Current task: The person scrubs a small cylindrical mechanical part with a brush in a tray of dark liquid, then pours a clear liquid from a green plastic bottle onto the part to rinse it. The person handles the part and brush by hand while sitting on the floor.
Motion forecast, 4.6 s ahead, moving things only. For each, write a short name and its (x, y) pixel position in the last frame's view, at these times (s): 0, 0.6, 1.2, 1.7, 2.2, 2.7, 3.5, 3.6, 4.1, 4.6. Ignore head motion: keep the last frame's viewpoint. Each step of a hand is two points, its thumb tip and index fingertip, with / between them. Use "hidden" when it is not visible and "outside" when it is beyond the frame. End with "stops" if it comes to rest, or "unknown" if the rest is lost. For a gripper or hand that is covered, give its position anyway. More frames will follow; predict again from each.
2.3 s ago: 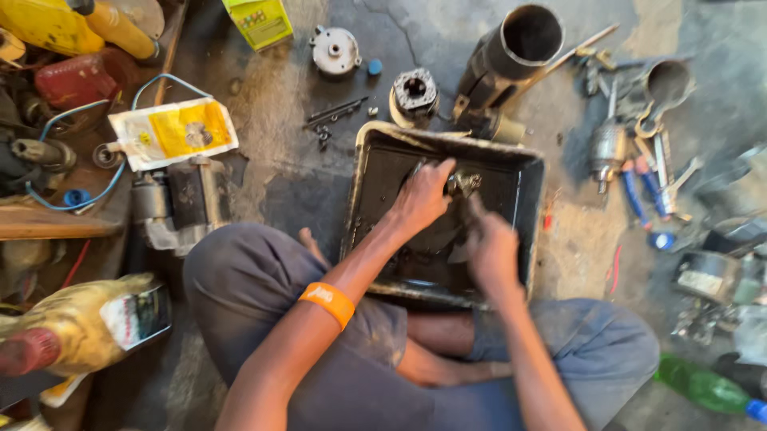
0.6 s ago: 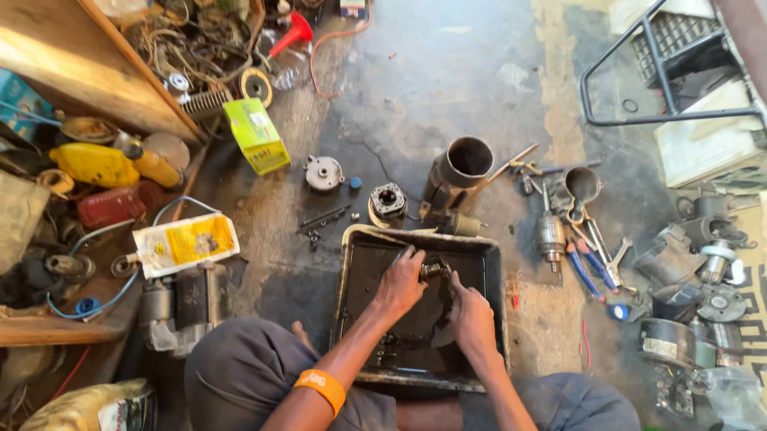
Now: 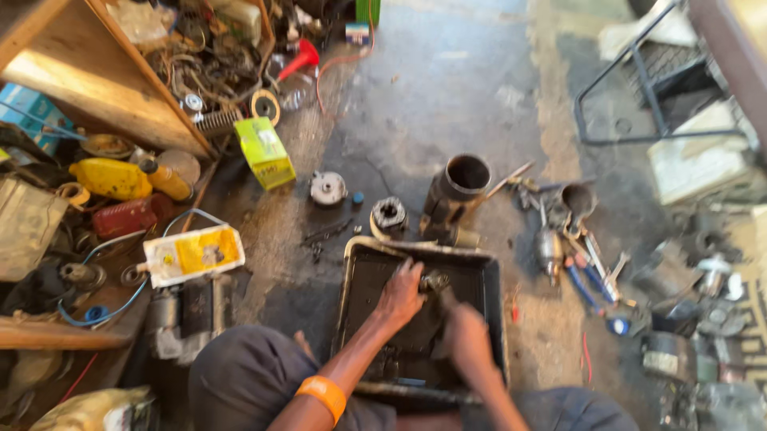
small cylindrical metal gear part: (427, 283) (427, 285) (414, 286) (420, 285) (418, 283) (416, 287) (420, 287) (417, 289) (416, 273) (413, 275)
small dirty scrubbing brush: (448, 302) (441, 300) (425, 305) (429, 304) (429, 301) (439, 303) (444, 300) (449, 297) (426, 327) (433, 298)
left hand: (422, 297)/(418, 269) (421, 294)/(416, 266) (412, 294)/(408, 271) (411, 295)/(410, 270) (409, 291)/(408, 269) (415, 294)/(405, 275) (412, 300)/(406, 281) (413, 301)/(405, 283) (413, 286)/(408, 256) (415, 282)/(404, 271)
right hand: (449, 315)/(443, 305) (444, 310)/(439, 294) (442, 326)/(432, 298) (437, 318)/(431, 292) (441, 318)/(433, 285) (442, 318)/(433, 299) (447, 313)/(439, 292) (453, 317)/(450, 297) (441, 340)/(434, 320) (444, 315)/(433, 298)

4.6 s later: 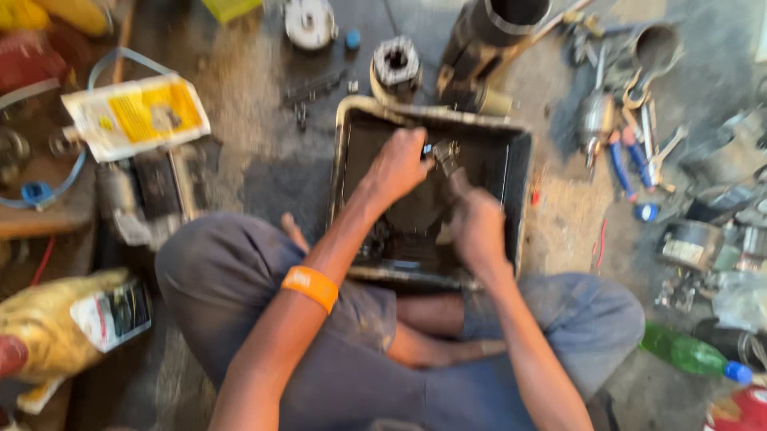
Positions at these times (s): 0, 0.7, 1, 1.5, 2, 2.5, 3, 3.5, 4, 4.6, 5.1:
small cylindrical metal gear part: (433, 151) (438, 159) (435, 157) (442, 159) (441, 158) (443, 155) (442, 151) (445, 155) (445, 157) (442, 167) (442, 165)
small dirty scrubbing brush: (457, 181) (472, 171) (448, 182) (469, 183) (476, 179) (470, 182) (457, 176) (474, 178) (479, 208) (459, 182) (458, 175)
left hand: (434, 160)/(422, 146) (434, 163)/(427, 153) (435, 164)/(430, 149) (440, 173)/(431, 144) (438, 170)/(434, 139) (443, 164)/(432, 150) (440, 165)/(432, 150) (439, 168)/(429, 154) (440, 165)/(435, 142) (442, 183)/(436, 162) (442, 186)/(432, 170)
right hand: (467, 201)/(456, 181) (469, 201)/(466, 176) (458, 204)/(454, 174) (476, 203)/(472, 184) (483, 205)/(484, 176) (470, 201)/(464, 192) (466, 207)/(464, 176) (470, 207)/(467, 172) (481, 225)/(474, 202) (464, 207)/(463, 185) (465, 209)/(461, 193)

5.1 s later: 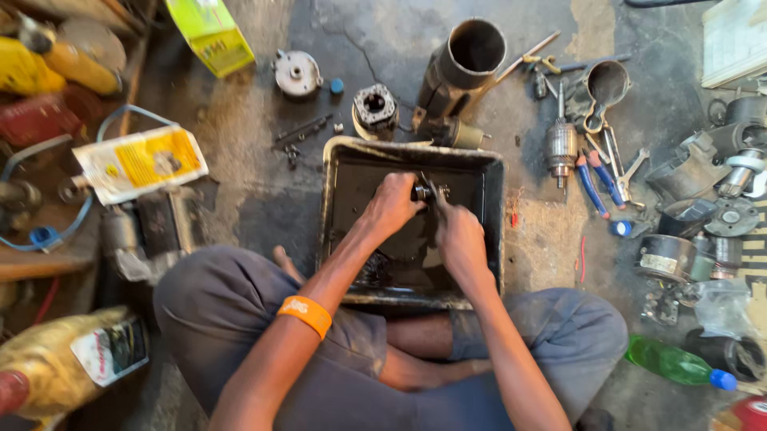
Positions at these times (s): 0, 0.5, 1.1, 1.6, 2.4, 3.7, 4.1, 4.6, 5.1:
small dirty scrubbing brush: (436, 199) (447, 213) (441, 218) (457, 202) (451, 201) (440, 206) (444, 207) (437, 218) (454, 209)
left hand: (424, 210)/(414, 196) (424, 207)/(416, 191) (422, 204)/(412, 185) (418, 199)/(415, 165) (421, 202)/(416, 180) (418, 198)/(410, 165) (419, 199)/(412, 183) (425, 203)/(418, 184) (425, 201)/(420, 179)
right hand: (445, 231)/(441, 215) (454, 231)/(446, 207) (452, 239)/(449, 209) (462, 227)/(459, 205) (453, 228)/(450, 201) (450, 226)/(447, 204) (450, 230)/(441, 210) (444, 229)/(442, 202) (461, 227)/(451, 216)

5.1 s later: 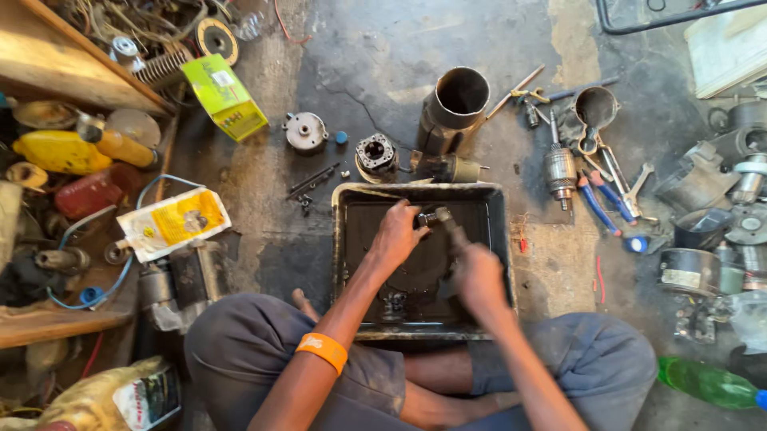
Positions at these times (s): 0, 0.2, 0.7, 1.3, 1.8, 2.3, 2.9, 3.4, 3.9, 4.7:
small dirty scrubbing brush: (455, 235) (452, 246) (449, 220) (452, 225) (454, 230) (439, 250) (437, 241) (450, 234) (454, 239) (464, 242)
left hand: (427, 229)/(420, 209) (422, 222)/(412, 202) (423, 228)/(412, 214) (422, 229)/(412, 216) (422, 230)/(410, 219) (416, 224)/(411, 193) (419, 227)/(412, 214) (419, 229)/(412, 211) (413, 235)/(419, 212) (420, 233)/(405, 218)
right hand: (463, 251)/(453, 241) (462, 261)/(455, 239) (452, 241)/(451, 219) (455, 254)/(450, 230) (457, 258)/(455, 232) (450, 272)/(437, 245) (448, 255)/(441, 226) (452, 248)/(452, 224) (455, 246)/(451, 229) (474, 261)/(471, 244)

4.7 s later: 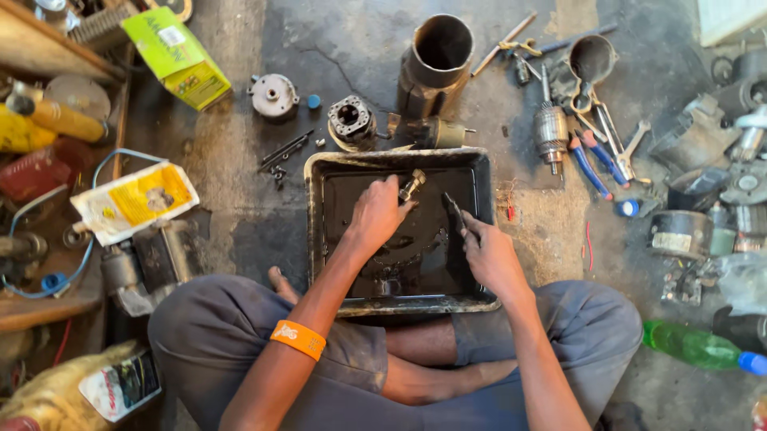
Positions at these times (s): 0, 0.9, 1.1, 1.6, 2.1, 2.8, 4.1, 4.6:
small cylindrical metal gear part: (407, 189) (411, 210) (408, 204) (414, 197) (411, 198) (407, 204) stops
small dirty scrubbing brush: (458, 213) (449, 217) (426, 209) (427, 226) (422, 204) (434, 226) (431, 224) (424, 225)
left hand: (412, 205)/(394, 188) (401, 218)/(400, 197) (405, 213)/(400, 196) (407, 205)/(402, 198) (408, 209)/(402, 199) (406, 213)/(403, 188) (393, 205)/(404, 178) (402, 216)/(397, 187)
right hand: (469, 233)/(466, 215) (460, 239)/(456, 216) (439, 233)/(430, 209) (433, 240)/(423, 214) (435, 231)/(426, 204) (447, 245)/(442, 225) (444, 243)/(441, 223) (434, 240)/(429, 220)

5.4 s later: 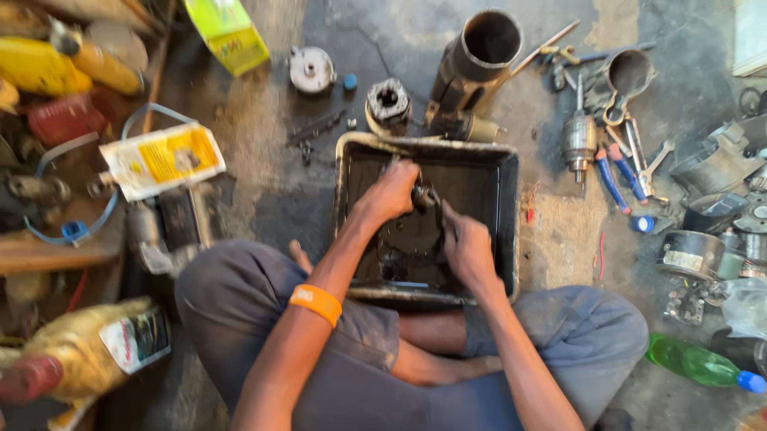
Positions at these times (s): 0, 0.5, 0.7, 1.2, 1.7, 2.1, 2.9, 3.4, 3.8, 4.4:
small cylindrical metal gear part: (421, 195) (416, 191) (414, 187) (415, 190) (422, 185) (423, 184) (423, 185) (419, 184) (419, 187) (419, 179)
small dirty scrubbing brush: (442, 211) (445, 205) (434, 207) (435, 215) (457, 198) (449, 202) (442, 200) (450, 222) (439, 198) (442, 198)
left hand: (410, 198)/(412, 184) (410, 200)/(412, 173) (408, 201)/(409, 173) (411, 203)/(411, 171) (421, 201)/(407, 177) (410, 191)/(415, 181) (412, 187)/(417, 185) (407, 192)/(409, 177) (405, 191)/(413, 167) (416, 190)/(411, 172)
right hand: (449, 229)/(445, 207) (451, 216)/(449, 198) (441, 221)/(437, 197) (440, 225)/(435, 201) (457, 206)/(457, 189) (450, 212)/(447, 190) (445, 217)/(441, 200) (453, 236)/(451, 219) (446, 219)/(443, 199) (446, 224)/(444, 195)

